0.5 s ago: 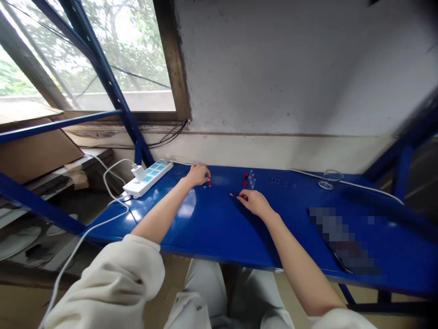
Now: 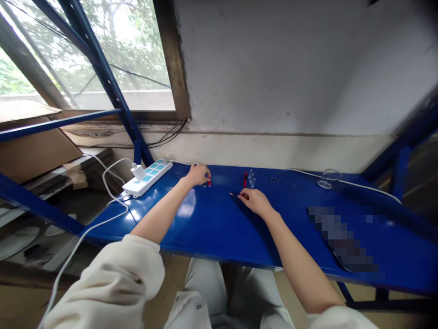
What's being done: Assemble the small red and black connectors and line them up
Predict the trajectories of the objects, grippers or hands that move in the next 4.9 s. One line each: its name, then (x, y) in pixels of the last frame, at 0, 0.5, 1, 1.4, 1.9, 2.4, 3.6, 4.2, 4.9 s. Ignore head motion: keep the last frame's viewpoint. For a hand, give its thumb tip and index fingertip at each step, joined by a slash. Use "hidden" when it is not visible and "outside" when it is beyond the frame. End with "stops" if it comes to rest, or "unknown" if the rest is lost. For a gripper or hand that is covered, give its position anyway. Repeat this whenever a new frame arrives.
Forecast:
red connector: (245, 183) (245, 183) (245, 183) (243, 183) (240, 183) (237, 183) (243, 187) (219, 179) (216, 182)
left hand: (209, 180)/(209, 178) (210, 181)/(211, 177) (225, 167)/(228, 159) (241, 190)/(247, 177) (238, 184)/(239, 182) (233, 185)/(232, 183) (240, 187)/(243, 185) (219, 177)/(219, 176) (213, 179)/(215, 179)
right hand: (240, 196)/(241, 198) (251, 194)/(253, 198) (253, 194)/(256, 195) (252, 191)/(256, 189) (251, 188)/(254, 187) (245, 191)/(246, 192) (246, 190)/(247, 192) (242, 190)/(242, 191) (243, 191)/(242, 192)

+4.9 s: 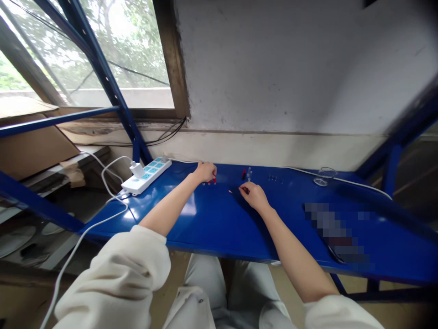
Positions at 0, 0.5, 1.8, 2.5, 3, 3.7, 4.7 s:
black connector: hidden hidden hidden (229, 186) (226, 181) (232, 181) (240, 185)
left hand: (212, 177)/(214, 177) (214, 178)/(215, 177) (242, 180)/(245, 174) (234, 185)/(232, 184) (230, 182)/(226, 181) (231, 183)/(229, 181) (236, 187)/(234, 184)
right hand: (242, 189)/(240, 190) (242, 189)/(240, 190) (245, 188)/(247, 182) (245, 186)/(246, 180) (253, 177)/(253, 178) (252, 178)/(252, 181) (247, 181)/(248, 183)

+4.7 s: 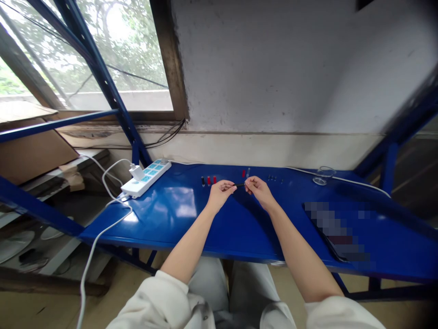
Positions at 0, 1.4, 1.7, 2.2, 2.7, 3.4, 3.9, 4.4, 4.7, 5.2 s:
black connector: (240, 186) (221, 179) stops
red connector: (244, 174) (244, 174) (244, 174) (244, 174) (242, 175) (240, 177) (233, 182) (233, 181) (235, 181) (238, 184)
left hand: (236, 187)/(233, 185) (218, 177)/(221, 177) (218, 177)/(221, 177) (227, 169)/(230, 165) (241, 181)/(244, 167) (238, 180)/(236, 178) (233, 184)/(230, 183) (233, 183)/(231, 182) (233, 182)/(232, 183) (238, 185)/(235, 185)
right hand: (247, 181)/(248, 184) (244, 182)/(243, 184) (244, 182)/(244, 184) (246, 181)/(246, 184) (253, 184)/(251, 185) (245, 185)/(246, 179) (247, 178)/(247, 175) (253, 174)/(253, 178) (252, 174)/(253, 179) (243, 180)/(243, 183)

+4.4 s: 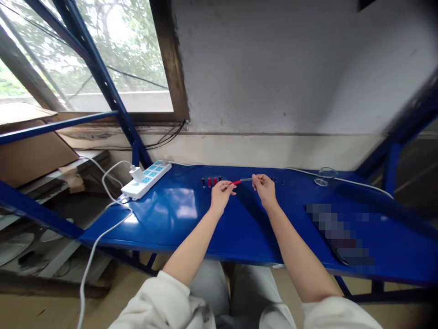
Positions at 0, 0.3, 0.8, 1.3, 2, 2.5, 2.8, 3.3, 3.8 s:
left hand: (234, 185)/(232, 184) (234, 184)/(233, 184) (239, 187)/(237, 186) (235, 185)/(234, 181) (215, 180)/(216, 180) (237, 190)/(236, 196) (236, 191)/(236, 197) (235, 190)/(235, 197) (231, 186)/(232, 192)
right hand: (254, 175)/(255, 180) (254, 176)/(254, 181) (244, 182)/(244, 185) (237, 191)/(239, 193) (225, 186)/(226, 186) (243, 190)/(242, 188) (244, 189)/(243, 192) stops

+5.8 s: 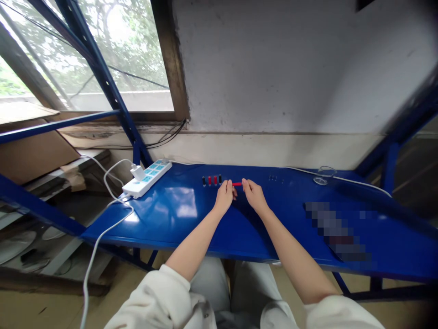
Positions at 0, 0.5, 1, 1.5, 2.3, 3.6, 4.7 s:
black connector: (220, 179) (220, 179) (220, 179) (220, 179) (220, 179) (228, 179) (235, 182)
red connector: (237, 184) (237, 185) (235, 188) (240, 184) (249, 173) stops
clear plastic sleeve: hidden (234, 179) hidden hidden hidden (253, 172) (253, 172)
left hand: (232, 181)/(234, 189) (233, 181)/(233, 187) (233, 182)/(234, 186) (232, 183)/(233, 184) (237, 191)/(240, 190) (227, 181)/(228, 178) (229, 179)/(231, 190)
right hand: (244, 181)/(246, 192) (242, 182)/(240, 183) (235, 190)/(235, 191) (240, 187)/(241, 188) (248, 176)/(250, 177) (245, 178)/(246, 183) (242, 179)/(243, 189)

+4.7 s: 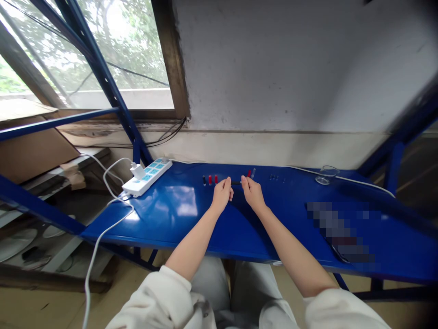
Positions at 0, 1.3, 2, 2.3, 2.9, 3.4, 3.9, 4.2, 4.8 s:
red connector: (216, 179) (216, 179) (216, 179) (216, 179) (216, 179) (216, 179) (216, 179) (221, 180) (235, 183)
black connector: (235, 182) (235, 184) (237, 184) (253, 179) (250, 176) (250, 177) stops
left hand: (230, 179)/(232, 189) (233, 180)/(234, 183) (232, 180)/(235, 179) (236, 188)/(238, 189) (237, 191)/(240, 193) (238, 191)/(241, 194) (227, 189)/(224, 176) (220, 187)/(214, 173) (234, 183)/(235, 181)
right hand: (243, 179)/(243, 189) (236, 185)/(237, 186) (236, 188)/(238, 188) (251, 182)/(253, 183) (250, 179)/(251, 181) (249, 179)/(252, 182) (250, 180)/(254, 181) (254, 183)/(257, 184) (243, 176)/(243, 190)

